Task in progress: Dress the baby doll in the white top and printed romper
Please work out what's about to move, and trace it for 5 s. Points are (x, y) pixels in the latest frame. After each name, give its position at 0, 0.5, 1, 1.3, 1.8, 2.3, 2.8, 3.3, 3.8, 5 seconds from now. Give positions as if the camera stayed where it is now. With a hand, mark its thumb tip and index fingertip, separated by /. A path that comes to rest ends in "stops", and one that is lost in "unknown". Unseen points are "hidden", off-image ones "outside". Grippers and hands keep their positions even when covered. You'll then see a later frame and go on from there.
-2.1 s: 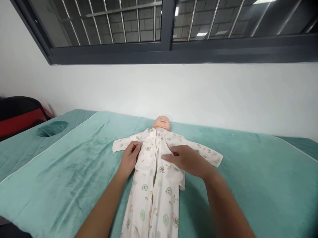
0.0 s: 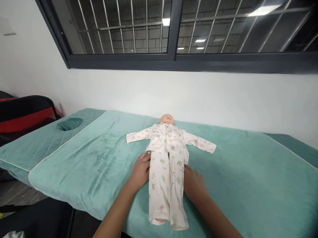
white printed baby romper pants: (167, 180) (167, 179) (167, 180) (167, 182) (165, 187) stops
white long-sleeved baby top: (167, 139) (167, 137) (167, 138) (166, 139) (166, 143) (167, 143) (168, 144) (169, 145) (167, 148) (165, 147)
left hand: (153, 166)/(159, 166) (155, 166)/(158, 160) (155, 162)/(159, 156) (152, 168)/(156, 161) (149, 173)/(153, 168) (147, 159)/(149, 152) (154, 158)/(158, 153) (162, 161)/(165, 160) (161, 126)/(161, 126) (163, 125)/(160, 129)
right hand: (183, 174)/(181, 178) (180, 179)/(183, 186) (180, 179)/(182, 184) (180, 179)/(181, 184) (186, 181)/(184, 187) (187, 170)/(187, 170) (181, 166)/(180, 158) (175, 165)/(170, 164) (169, 131)/(171, 131) (170, 127)/(170, 129)

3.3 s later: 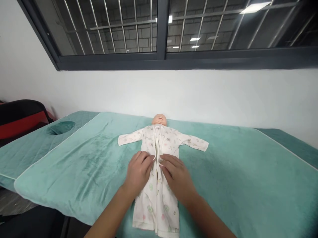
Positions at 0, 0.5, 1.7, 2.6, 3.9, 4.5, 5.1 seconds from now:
left hand: (152, 161)/(154, 161) (151, 126)/(152, 126) (154, 125)/(152, 128) (157, 123)/(157, 125) (157, 123)/(157, 124) (157, 125)/(158, 128) (157, 127)/(158, 126)
right hand: (164, 165)/(159, 164) (160, 131)/(162, 130) (161, 126)/(161, 128) (159, 124)/(159, 125) (160, 130)/(158, 127) (160, 130)/(156, 128) (160, 130)/(157, 132)

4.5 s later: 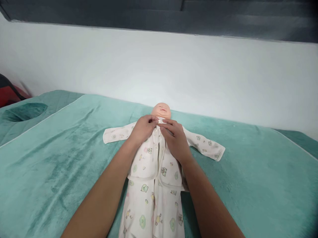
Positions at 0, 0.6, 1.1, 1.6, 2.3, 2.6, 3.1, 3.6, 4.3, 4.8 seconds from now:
left hand: (159, 121)/(160, 124) (159, 123)/(161, 122) (161, 121)/(162, 123) (161, 122)/(161, 120) (160, 123)/(159, 115) (158, 123)/(160, 116) (158, 122)/(160, 117) (160, 119)/(163, 119) (159, 121)/(159, 122) (160, 119)/(159, 121)
right hand: (163, 128)/(157, 125) (163, 128)/(158, 131) (164, 128)/(159, 129) (164, 127)/(160, 129) (164, 128)/(159, 127) (164, 129)/(159, 126) (165, 129)/(160, 125) (166, 129)/(163, 124) (165, 128)/(161, 124) (163, 128)/(159, 120)

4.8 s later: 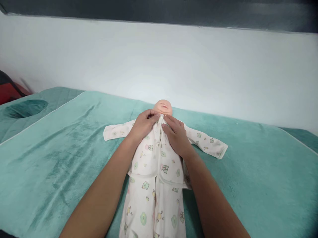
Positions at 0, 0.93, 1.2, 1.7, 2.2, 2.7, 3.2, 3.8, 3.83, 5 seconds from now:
left hand: (161, 115)/(160, 118) (160, 130)/(158, 133) (159, 129)/(160, 131) (159, 127)/(160, 129) (160, 127)/(160, 131) (161, 129)/(160, 133) (156, 130)/(158, 131) (156, 126)/(162, 126) (156, 126)/(162, 127) (158, 148)/(158, 151)
right hand: (164, 125)/(161, 117) (160, 134)/(168, 139) (165, 130)/(166, 134) (164, 129)/(165, 131) (166, 127)/(164, 129) (162, 132)/(163, 129) (164, 134)/(163, 128) (165, 130)/(165, 129) (165, 130)/(165, 130) (167, 152)/(174, 158)

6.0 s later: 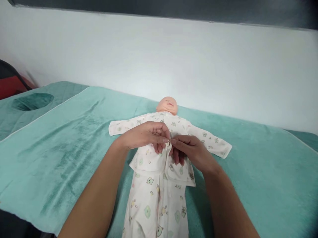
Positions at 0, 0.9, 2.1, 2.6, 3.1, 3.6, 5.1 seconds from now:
left hand: (171, 141)/(169, 141) (168, 141)/(166, 141) (168, 141)/(166, 139) (170, 135)/(158, 139) (148, 129)/(149, 129) (116, 131)/(115, 122) (125, 127)/(127, 118)
right hand: (171, 140)/(172, 155) (166, 147)/(169, 147) (169, 142)/(168, 144) (173, 133)/(174, 136) (167, 158)/(166, 162) (223, 154)/(230, 155) (196, 138)/(196, 130)

